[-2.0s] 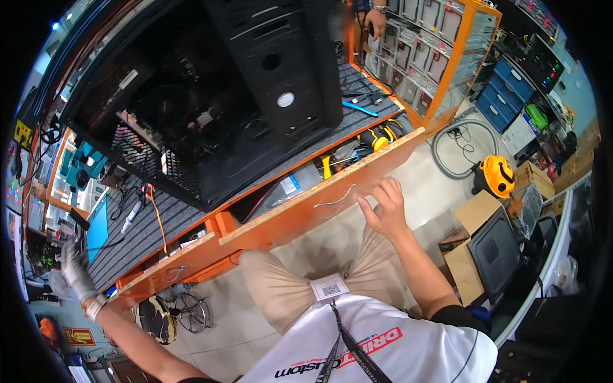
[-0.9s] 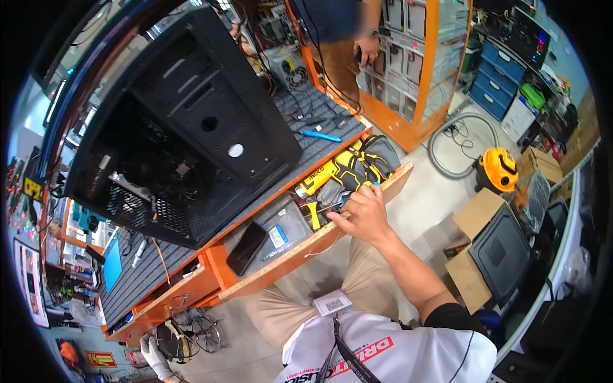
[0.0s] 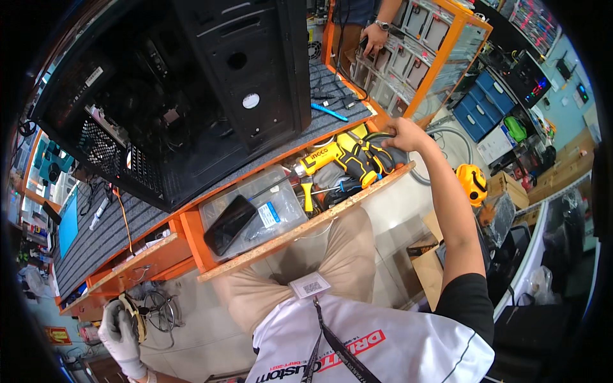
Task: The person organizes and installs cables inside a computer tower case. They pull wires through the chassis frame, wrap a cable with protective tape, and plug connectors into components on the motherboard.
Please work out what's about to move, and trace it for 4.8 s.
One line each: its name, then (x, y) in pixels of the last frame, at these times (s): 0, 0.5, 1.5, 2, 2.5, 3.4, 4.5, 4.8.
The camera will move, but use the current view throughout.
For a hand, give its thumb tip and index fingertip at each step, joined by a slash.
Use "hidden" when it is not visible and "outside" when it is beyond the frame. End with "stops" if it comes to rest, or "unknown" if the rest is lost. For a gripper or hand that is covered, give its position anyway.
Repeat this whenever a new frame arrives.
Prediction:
grey and yellow cloth: (385, 148) (412, 133) (308, 175) (331, 236) (311, 218) (281, 239) (305, 259) (332, 258)
black cable: (163, 347) (211, 329) (398, 213) (299, 205) (403, 259) (316, 289) (234, 224) (241, 225)
left hand: (120, 313)/(120, 307) (30, 254)/(35, 237) (291, 138)/(307, 125) (238, 158)/(251, 151) (263, 173)/(274, 163) (247, 200)/(258, 191) (97, 120)/(114, 96) (38, 122)/(56, 92)
right hand: (390, 142)/(389, 130) (429, 134)/(429, 128) (304, 177)/(302, 143) (341, 230)/(330, 223) (312, 213)/(305, 204) (279, 228)/(284, 223) (306, 261)/(308, 254) (330, 260)/(329, 248)

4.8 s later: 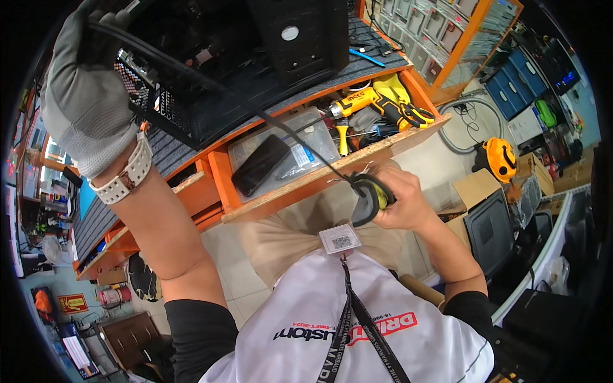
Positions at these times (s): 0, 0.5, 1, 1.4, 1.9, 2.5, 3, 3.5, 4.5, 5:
grey and yellow cloth: (370, 197) (286, 65) (355, 182) (394, 173) (389, 94) (382, 88) stops
black cable: (283, 126) (362, 192) (217, 159) (241, 165) (246, 146) (252, 164) (276, 156) (288, 159) (409, 227) (379, 120)
long blue-handled screwdriver: (369, 132) (369, 132) (369, 132) (369, 132) hidden hidden hidden (373, 133) (393, 113) (352, 96)
right hand: (369, 197)/(369, 183) (317, 68)/(306, 74) (345, 190)/(350, 178) (385, 167)/(383, 156) (409, 82)/(407, 80) (301, 150)/(293, 129) (374, 136)/(372, 130) (379, 135)/(376, 127) (390, 160)/(396, 142) (393, 152)/(400, 124)

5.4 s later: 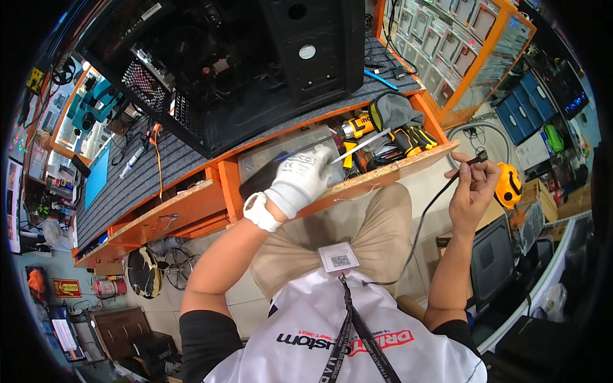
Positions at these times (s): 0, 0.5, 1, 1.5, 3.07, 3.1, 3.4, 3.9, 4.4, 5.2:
black cable: (421, 220) (413, 166) (284, 166) (142, 280) (138, 240) (138, 240) (138, 240) (141, 240) (146, 238) (143, 235)
long blue-handled screwdriver: (345, 155) (350, 166) (324, 177) stops
slim blue hand tool: (380, 79) (380, 79) (380, 79) (398, 65) (171, 181) (169, 180) (175, 171) (172, 174) (161, 175) (177, 177)
left hand: (332, 168)/(328, 162) (343, 164)/(340, 156) (231, 216)/(232, 194) (178, 212)/(177, 201) (167, 192)/(168, 195) (167, 192)/(168, 194) (166, 191)/(167, 194) (167, 184)/(165, 184) stops
right hand: (464, 166)/(467, 158) (420, 113)/(419, 99) (343, 114)/(344, 102) (406, 70)/(405, 62) (189, 183)/(173, 178) (188, 183)/(171, 177) (196, 175)/(184, 167) (190, 176)/(178, 170) (179, 178)/(170, 172) (190, 176)/(178, 169)

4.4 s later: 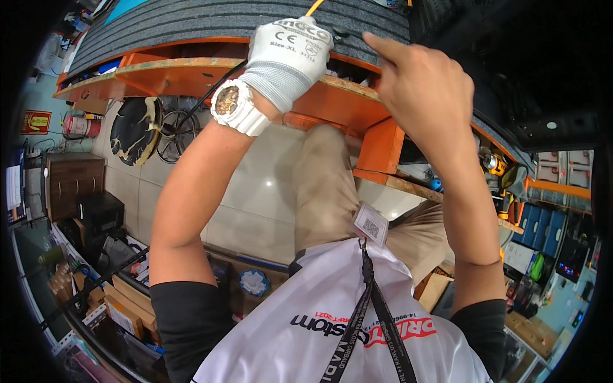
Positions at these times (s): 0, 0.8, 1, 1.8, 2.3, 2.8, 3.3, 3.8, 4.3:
black cable: (206, 98) (206, 91) (330, 41) (316, 42) (324, 36) (322, 31) (321, 45) (311, 38) (323, 38)
slim blue hand tool: (358, 36) (385, 64) (371, 52) (340, 56) (358, 42) (345, 41) (359, 41) (366, 37) (367, 46)
left hand: (321, 49)/(314, 47) (328, 48)/(316, 48) (327, 40)/(313, 42) (313, 43)/(299, 50) (311, 38)/(299, 50) (311, 35)/(299, 46) (317, 37)/(308, 52) (303, 37)/(301, 49) (307, 35)/(306, 48)
right hand: (394, 71)/(372, 45) (410, 85)/(395, 58) (398, 76)/(386, 50) (369, 92)/(353, 62) (372, 77)/(356, 51) (377, 68)/(364, 45) (379, 78)/(366, 50) (367, 79)/(362, 46) (378, 79)/(370, 50)

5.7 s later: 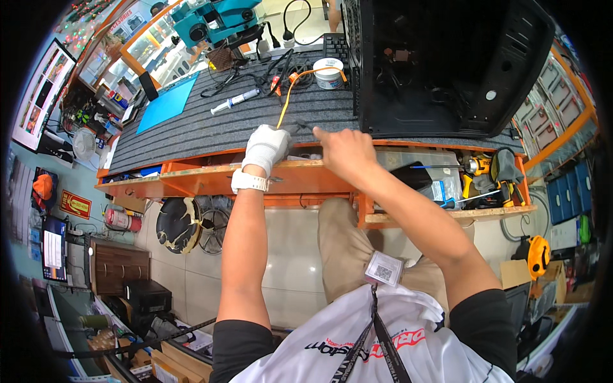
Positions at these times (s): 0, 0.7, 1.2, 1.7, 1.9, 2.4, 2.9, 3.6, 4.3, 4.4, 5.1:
black cable: (292, 133) (321, 200) (465, 243) (491, 237) (507, 221) (492, 216) (492, 213) (536, 229) (514, 239) (556, 314) (506, 246)
long blue-handled screwdriver: (460, 201) (460, 201) (460, 201) (460, 201) (461, 200) (481, 192) (497, 191) (506, 246) (470, 166) (464, 219) (503, 194)
slim blue hand tool: (312, 129) (330, 125) stops
left hand: (287, 138)/(287, 147) (323, 191)/(326, 178) (398, 241)/(402, 240) (485, 228)/(489, 212) (459, 202)/(451, 192) (479, 205)/(476, 192) (492, 200)/(493, 188) (493, 256)/(505, 242) (451, 189)/(462, 181) (453, 229)/(465, 225) (487, 217)/(487, 207)
right hand: (330, 153)/(316, 137) (336, 192)/(320, 186) (494, 248)/(496, 246) (491, 248)/(492, 237) (505, 238)/(502, 236) (495, 234)/(493, 230) (488, 224)/(487, 217) (561, 206)/(560, 197) (533, 319)/(516, 321) (577, 285)/(562, 262) (498, 277)/(501, 277)

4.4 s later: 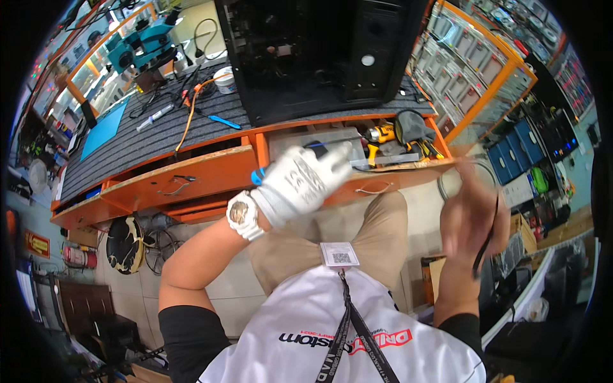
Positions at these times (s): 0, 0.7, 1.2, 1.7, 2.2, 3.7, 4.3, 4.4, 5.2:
black cable: (488, 235) (393, 183) (415, 175) (425, 184) (388, 173) (331, 182) (315, 181) (333, 182) (319, 135)
long blue-handled screwdriver: (335, 168) (366, 133) (382, 138) (387, 153) (355, 97) (312, 120) (293, 132) (288, 171) (308, 173)
left hand: (325, 179)/(335, 171) (352, 157)/(350, 148) (373, 157)/(376, 126) (372, 169)/(384, 151) (319, 142)/(351, 110) (287, 150)/(311, 125) (265, 158)/(291, 131) (276, 180)/(301, 160) (275, 193)/(298, 157)
right hand: (500, 189)/(456, 167) (400, 220)/(407, 220) (430, 208)/(433, 197) (461, 205)/(467, 200) (401, 211)/(406, 205) (375, 234)/(372, 227) (364, 225)/(361, 218) (382, 194)/(378, 187) (350, 97)/(344, 82)

